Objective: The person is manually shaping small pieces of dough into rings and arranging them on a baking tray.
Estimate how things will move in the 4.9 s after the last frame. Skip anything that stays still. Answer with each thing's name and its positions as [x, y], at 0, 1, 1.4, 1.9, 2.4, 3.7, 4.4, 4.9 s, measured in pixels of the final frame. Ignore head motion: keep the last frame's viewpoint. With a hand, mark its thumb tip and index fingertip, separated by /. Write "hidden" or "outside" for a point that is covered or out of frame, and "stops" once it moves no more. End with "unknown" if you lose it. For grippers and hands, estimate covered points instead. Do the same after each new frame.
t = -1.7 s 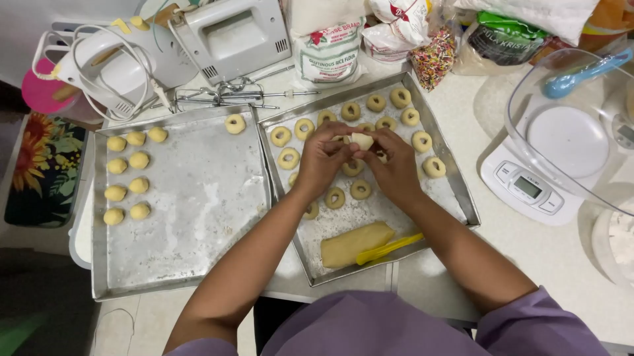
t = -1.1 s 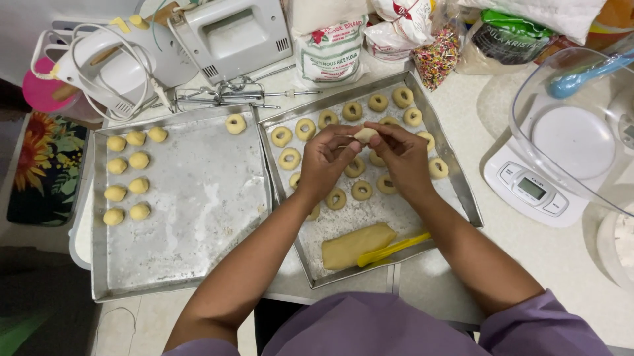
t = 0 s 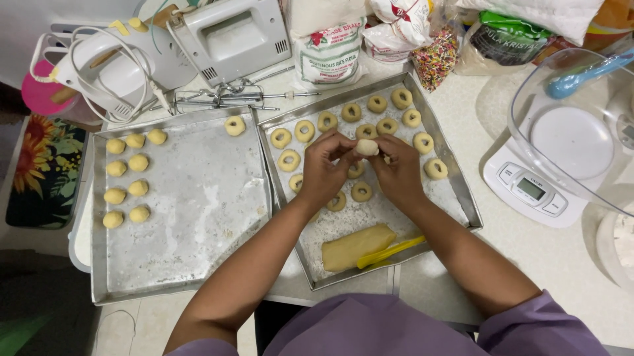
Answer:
left hand: [360, 148]/[360, 145] [363, 152]/[361, 141] [359, 148]/[355, 142] [357, 138]/[355, 127] [358, 145]/[357, 135] [354, 143]/[359, 136] [362, 147]/[362, 129] [355, 139]/[352, 130]
right hand: [364, 146]/[358, 145] [375, 133]/[373, 131] [363, 147]/[360, 140] [362, 147]/[362, 121] [371, 141]/[367, 137] [360, 147]/[363, 132] [369, 138]/[369, 124] [362, 142]/[361, 131]

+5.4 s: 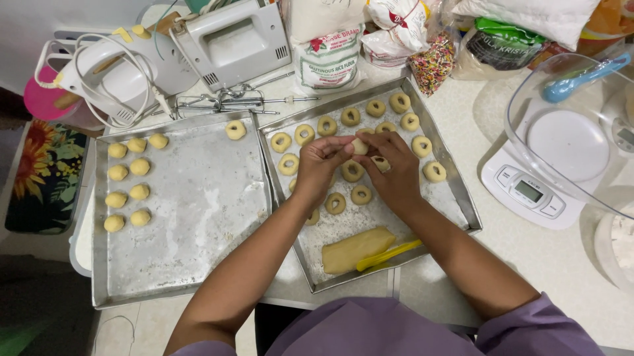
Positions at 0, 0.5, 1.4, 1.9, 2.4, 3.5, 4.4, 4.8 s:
small pale yellow dough piece: [359, 146] [360, 143] [356, 148] [346, 143] [352, 146] [364, 150] [361, 144] [364, 143]
left hand: [358, 144]/[355, 135] [363, 145]/[359, 131] [363, 154]/[362, 146] [354, 144]/[358, 143] [360, 150]/[359, 145] [353, 141]/[365, 144] [360, 144]/[364, 148] [359, 143]/[364, 149]
right hand: [356, 153]/[359, 130] [360, 151]/[367, 129] [360, 155]/[356, 138] [366, 150]/[367, 130] [372, 141]/[371, 127] [377, 133]/[362, 149] [369, 144]/[365, 137] [367, 145]/[366, 135]

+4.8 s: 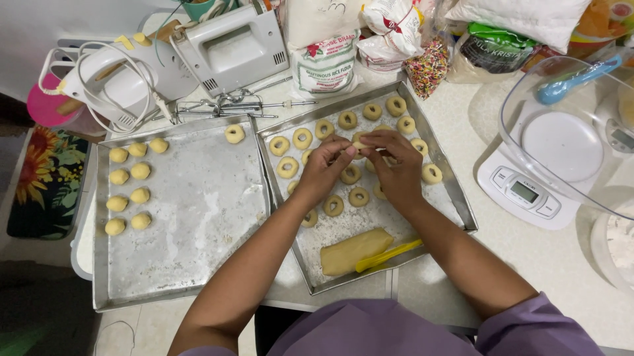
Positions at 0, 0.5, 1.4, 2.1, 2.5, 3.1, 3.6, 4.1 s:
small pale yellow dough piece: [360, 145] [361, 142] [357, 152] [356, 150] [357, 155] [352, 158] [356, 148] [352, 156]
right hand: [363, 147]/[361, 137] [361, 152]/[364, 138] [365, 144]/[357, 138] [358, 148]/[353, 143] [362, 144]/[355, 156] [361, 150]/[360, 151] [356, 154]/[361, 147] [356, 152]/[354, 144]

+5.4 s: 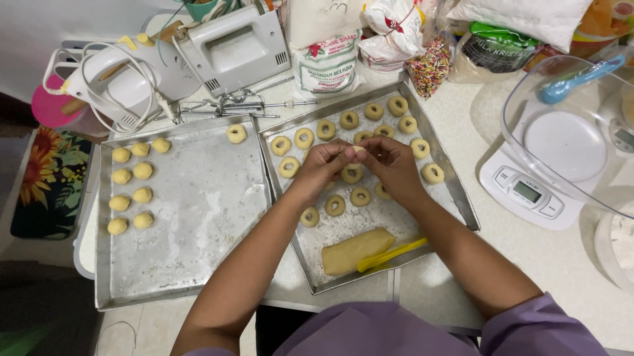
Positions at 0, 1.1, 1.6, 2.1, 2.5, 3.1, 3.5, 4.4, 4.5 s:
small pale yellow dough piece: [357, 150] [357, 149] [358, 151] [357, 154] [359, 150] [358, 150] [240, 117] [203, 136] [203, 136]
left hand: [357, 146]/[360, 160] [355, 146]/[363, 152] [347, 145]/[357, 149] [347, 143]/[354, 154] [347, 142]/[355, 149] [361, 153]/[360, 150] [247, 123]/[239, 111] [160, 146]/[157, 140] [157, 145]/[155, 140]
right hand: [353, 153]/[355, 146] [366, 143]/[361, 142] [363, 147]/[352, 152] [359, 153]/[354, 157] [372, 143]/[361, 147] [365, 147]/[357, 149] [364, 148]/[365, 133] stops

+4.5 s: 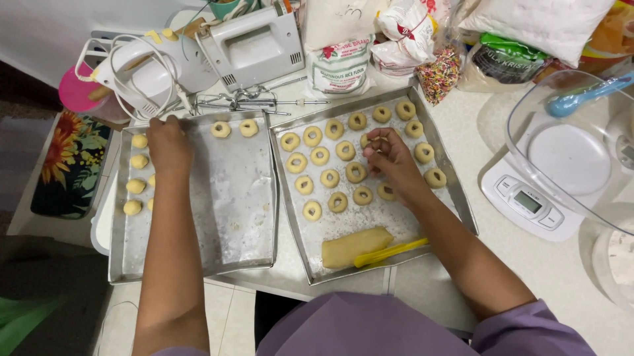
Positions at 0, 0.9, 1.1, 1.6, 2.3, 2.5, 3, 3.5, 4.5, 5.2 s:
left hand: [175, 135]/[173, 130] [354, 149]/[353, 145] [356, 151]/[360, 145] [362, 151]/[363, 146] [362, 147]/[364, 144] [364, 146]/[358, 136] [363, 153]/[361, 146] [363, 151]/[364, 142] [370, 156]/[362, 141] [367, 148]/[364, 123]
right hand: [367, 151]/[369, 138] [349, 162]/[359, 135] [356, 157]/[362, 144] [373, 141]/[372, 151] [368, 149]/[363, 146] [362, 152]/[361, 126] [376, 142]/[374, 140] [361, 152]/[359, 159] [369, 147]/[372, 140] [368, 147]/[365, 136]

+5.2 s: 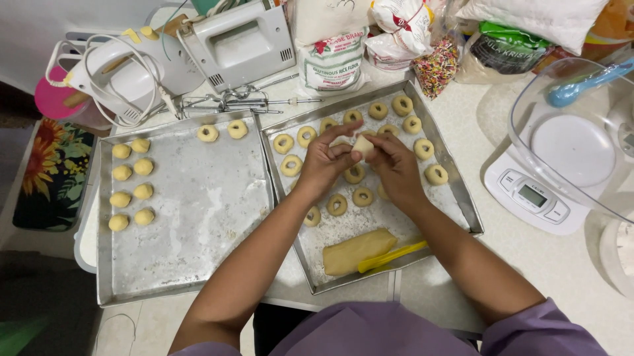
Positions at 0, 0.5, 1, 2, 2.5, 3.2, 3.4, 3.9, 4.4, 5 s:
left hand: [367, 149]/[362, 123] [359, 147]/[362, 137] [363, 154]/[360, 141] [365, 153]/[366, 141] [359, 147]/[356, 140] [367, 154]/[362, 139] [365, 151]/[357, 138] [367, 152]/[361, 135] stops
right hand: [368, 148]/[364, 136] [369, 147]/[365, 150] [371, 145]/[369, 140] [363, 154]/[361, 156] [366, 143]/[365, 136] [377, 140]/[376, 136] [358, 154]/[360, 135] [366, 151]/[364, 143] [363, 154]/[370, 141] [369, 145]/[374, 140]

